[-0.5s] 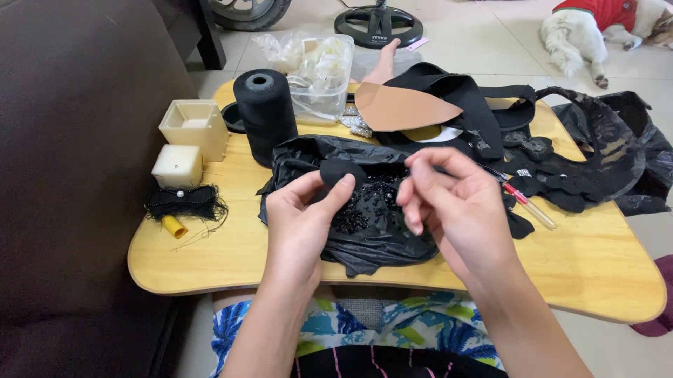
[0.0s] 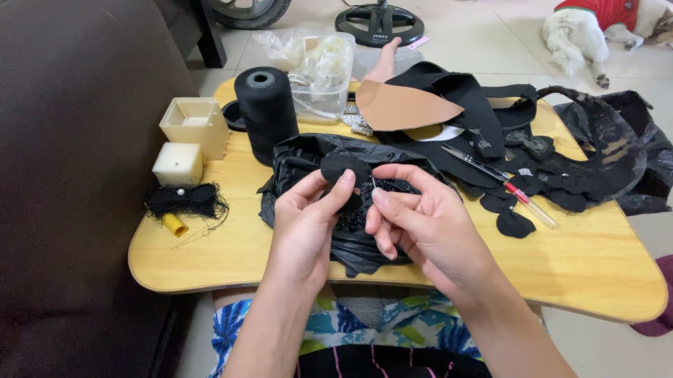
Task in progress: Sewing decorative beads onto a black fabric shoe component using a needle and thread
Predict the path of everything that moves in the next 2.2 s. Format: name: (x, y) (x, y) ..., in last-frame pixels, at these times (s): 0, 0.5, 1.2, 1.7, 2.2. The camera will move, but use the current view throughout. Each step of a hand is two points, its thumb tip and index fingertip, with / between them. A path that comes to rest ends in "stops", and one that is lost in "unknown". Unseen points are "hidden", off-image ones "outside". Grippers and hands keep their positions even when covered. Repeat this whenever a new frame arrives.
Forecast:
threaded sewing needle: (374, 185) (373, 187) (378, 185) (382, 184) (389, 184)
right hand: (380, 192)/(377, 172) (378, 194)/(375, 174) (383, 192)/(377, 171) (385, 189)/(381, 171) (392, 182)/(387, 169)

